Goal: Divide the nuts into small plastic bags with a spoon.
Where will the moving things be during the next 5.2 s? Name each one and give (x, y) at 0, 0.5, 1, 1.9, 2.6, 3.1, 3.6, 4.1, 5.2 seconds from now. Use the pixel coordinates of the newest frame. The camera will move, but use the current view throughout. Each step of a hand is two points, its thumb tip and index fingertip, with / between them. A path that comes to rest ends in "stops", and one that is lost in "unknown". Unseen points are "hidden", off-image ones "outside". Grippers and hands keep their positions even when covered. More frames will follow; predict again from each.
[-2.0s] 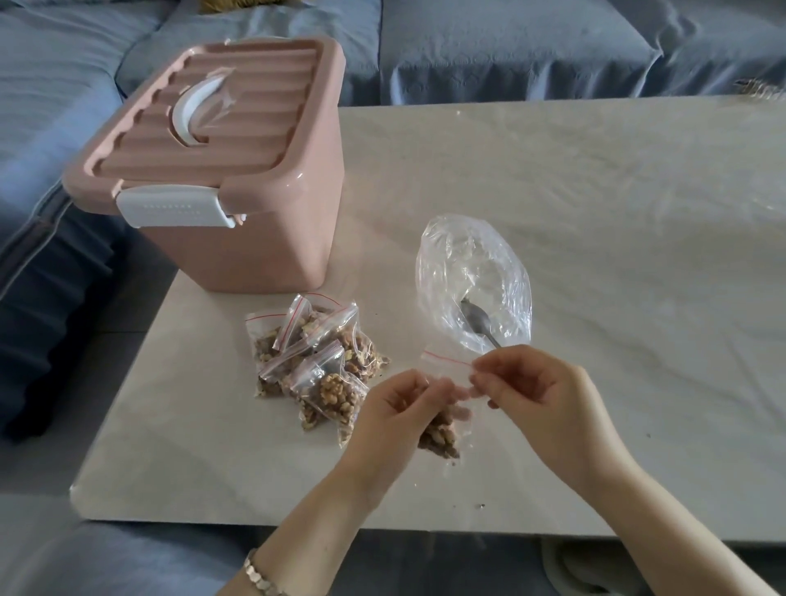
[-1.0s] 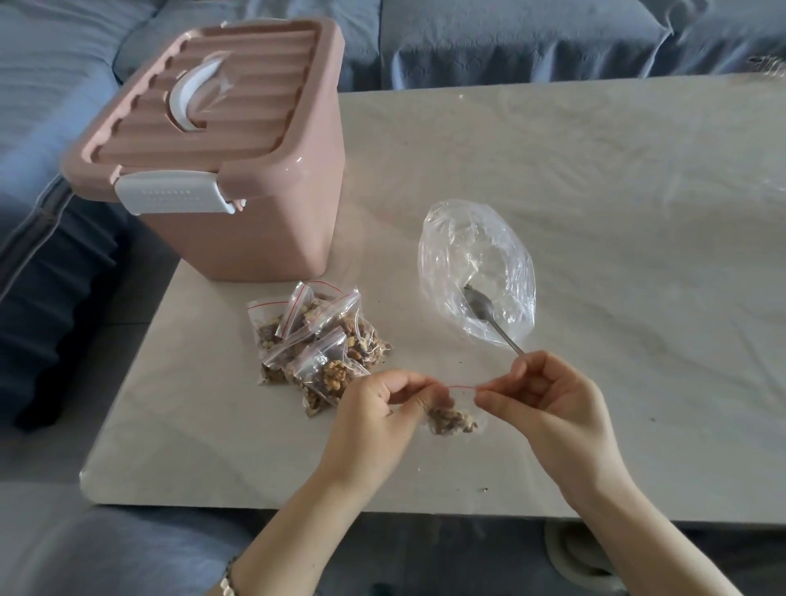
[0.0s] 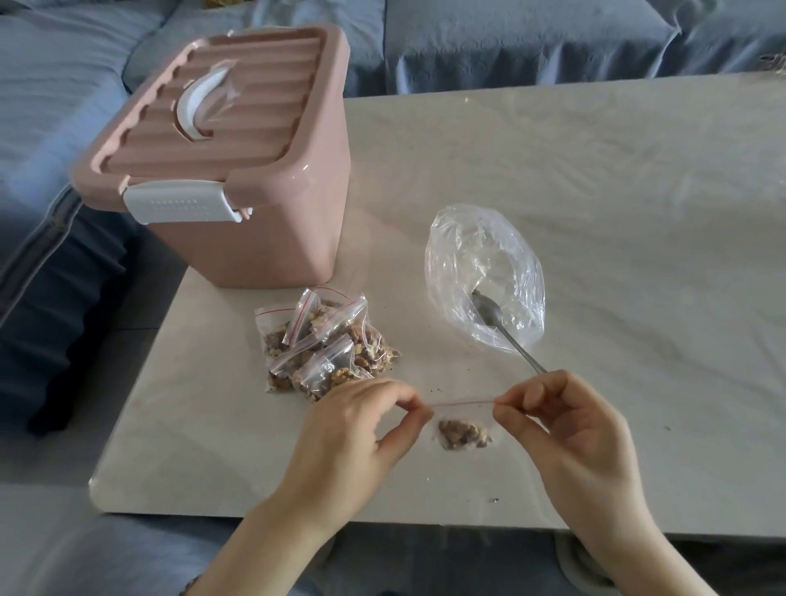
small zip bag of nuts: (463, 428) (433, 437) (454, 432) (463, 383) stops
small zip bag of nuts: (332, 370) (332, 370) (332, 370) (392, 421) (399, 421) (400, 419) (397, 425) (395, 431) (401, 443)
left hand: (430, 406)/(422, 412) (422, 390)/(425, 397) (393, 375)/(400, 382) (403, 401)/(402, 396) (406, 396)/(416, 397) (402, 401)/(412, 401) (430, 409)/(433, 405) (420, 413)/(411, 421) (385, 401)/(392, 409)
right hand: (487, 412)/(514, 415) (455, 412)/(438, 414) (452, 410)/(448, 419) (393, 420)/(388, 399) (421, 398)/(418, 399) (420, 402)/(420, 399) (419, 409)/(415, 414) (414, 422)/(411, 434) (403, 422)/(425, 433)

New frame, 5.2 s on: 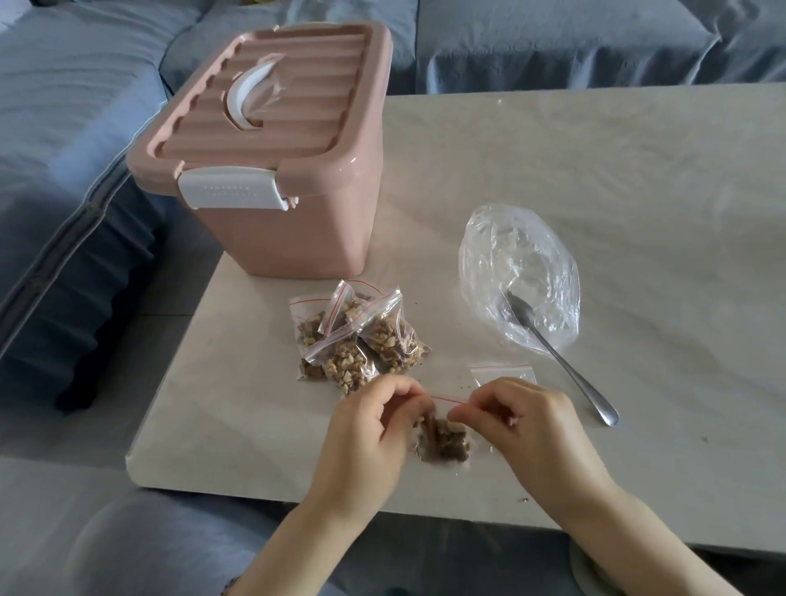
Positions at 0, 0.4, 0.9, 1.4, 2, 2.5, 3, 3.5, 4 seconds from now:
small zip bag of nuts: (443, 434) (488, 418) (501, 393) (521, 365) stops
small zip bag of nuts: (393, 335) (393, 335) (411, 352) (440, 420) (443, 410) (447, 413) (446, 411) (428, 400) (452, 363)
left hand: (424, 393)/(432, 401) (387, 337)/(386, 331) (399, 324)/(398, 330) (440, 400)/(435, 374) (440, 386)/(442, 388) (465, 389)/(462, 387) (449, 391)/(441, 392) (407, 385)/(397, 390) (341, 351)/(327, 336)
right hand: (443, 415)/(463, 426) (505, 386)/(501, 393) (502, 368)/(500, 337) (442, 398)/(441, 395) (464, 389)/(459, 389) (463, 388)/(463, 396) (465, 391)/(457, 395) (459, 391)/(451, 395) (474, 336)/(470, 342)

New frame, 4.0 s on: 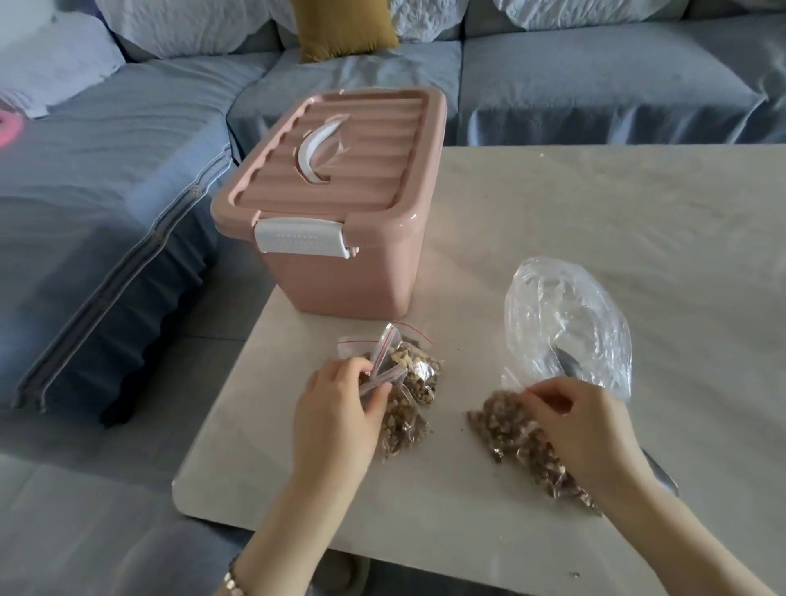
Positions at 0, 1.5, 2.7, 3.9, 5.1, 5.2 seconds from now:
small zip bag of nuts: (500, 418) (519, 410) stops
small zip bag of nuts: (397, 417) (488, 467) (488, 475) (512, 497) stops
small zip bag of nuts: (411, 365) (411, 365) (411, 365) (430, 409) (461, 446) (460, 446)
left hand: (386, 396)/(374, 380) (475, 435)/(482, 441) (449, 458)/(453, 455) (422, 391)/(422, 392) (468, 427)/(476, 424) (464, 426)/(474, 424)
right hand: (522, 391)/(518, 398) (494, 446)/(498, 449) (499, 457)/(497, 460) (477, 430)/(475, 397) (469, 429)/(469, 433) (468, 429)/(468, 430)

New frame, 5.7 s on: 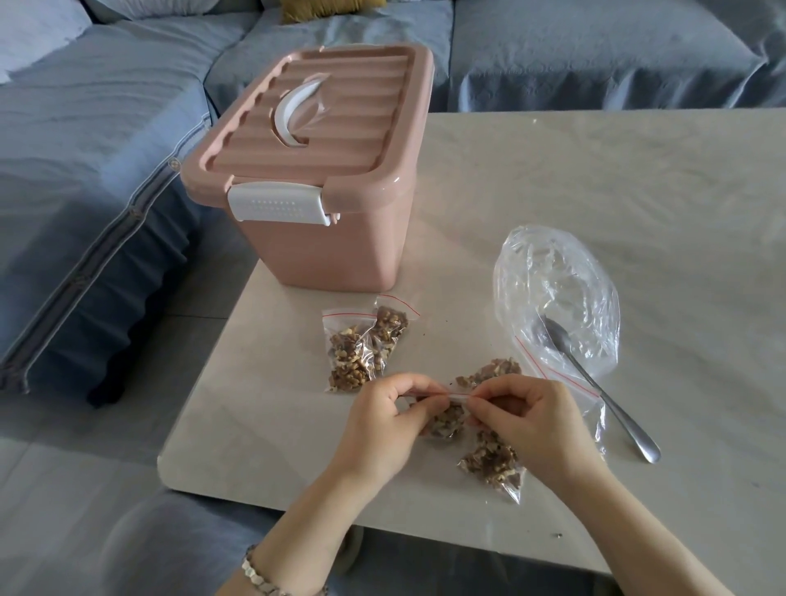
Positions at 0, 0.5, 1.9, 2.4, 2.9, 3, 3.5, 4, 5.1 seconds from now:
small zip bag of nuts: (447, 417) (452, 418) (464, 408) (441, 434) stops
small zip bag of nuts: (350, 353) (350, 353) (350, 353) (375, 374) (390, 416) (386, 414) (390, 423) stops
left hand: (445, 398)/(458, 394) (464, 402)/(464, 402) (360, 332)/(325, 301) (410, 382)/(372, 327) (414, 401)/(417, 390) (391, 398)/(403, 393) (399, 400)/(398, 375) (410, 408)/(415, 406) (397, 413)/(390, 419)
right hand: (462, 400)/(464, 408) (470, 409)/(463, 409) (485, 385)/(488, 387) (422, 387)/(429, 344) (412, 402)/(407, 384) (409, 410)/(406, 379) (399, 401)/(403, 406) (417, 408)/(419, 413) (421, 412)/(418, 424)

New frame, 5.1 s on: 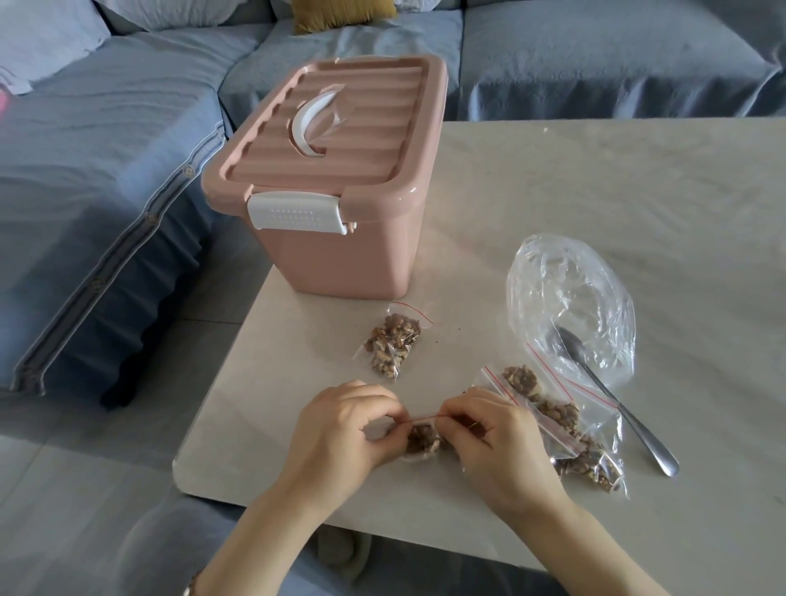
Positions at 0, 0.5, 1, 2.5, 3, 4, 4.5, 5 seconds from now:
small zip bag of nuts: (418, 437) (420, 421) (417, 425) (402, 431) (428, 423) (417, 417) stops
small zip bag of nuts: (394, 340) (394, 340) (394, 340) (394, 340) (399, 331) (404, 327) (422, 357) (424, 371)
left hand: (413, 420)/(405, 427) (373, 402)/(384, 397) (387, 404)/(395, 401) (369, 414)/(371, 416) (407, 345)/(370, 310) (424, 350)/(392, 296) (428, 357)/(420, 355) (426, 355)/(411, 342)
right hand: (437, 420)/(434, 432) (448, 407)/(453, 424) (441, 412)/(442, 426) (431, 424)/(437, 434) (470, 400)/(474, 403) (406, 324)/(408, 323) (421, 356)/(425, 347) (439, 356)/(446, 336)

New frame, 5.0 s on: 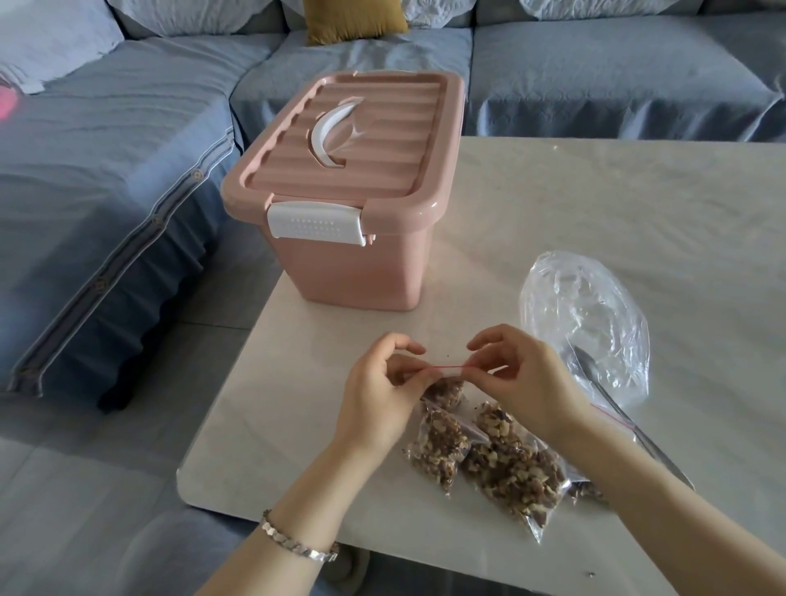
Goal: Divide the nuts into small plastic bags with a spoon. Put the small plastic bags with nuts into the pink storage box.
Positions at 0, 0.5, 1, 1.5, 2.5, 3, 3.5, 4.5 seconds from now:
small zip bag of nuts: (443, 388) (452, 393) (457, 395) (442, 389) (475, 397) (465, 382) stops
pink storage box: (354, 189) (354, 189) (354, 189) (354, 189) (354, 189) (347, 173) (382, 221) (376, 236)
left hand: (441, 371)/(427, 357) (461, 377)/(464, 366) (464, 378)/(458, 381) (413, 378)/(408, 381) (373, 344)/(387, 327) (324, 210)/(265, 223) (270, 227)/(225, 209) (198, 201)/(197, 192)
right hand: (455, 372)/(464, 353) (463, 374)/(477, 369) (465, 376)/(485, 379) (469, 374)/(478, 371) (492, 411)/(494, 406) (412, 185)/(440, 169) (423, 264)/(431, 229) (524, 176)/(514, 168)

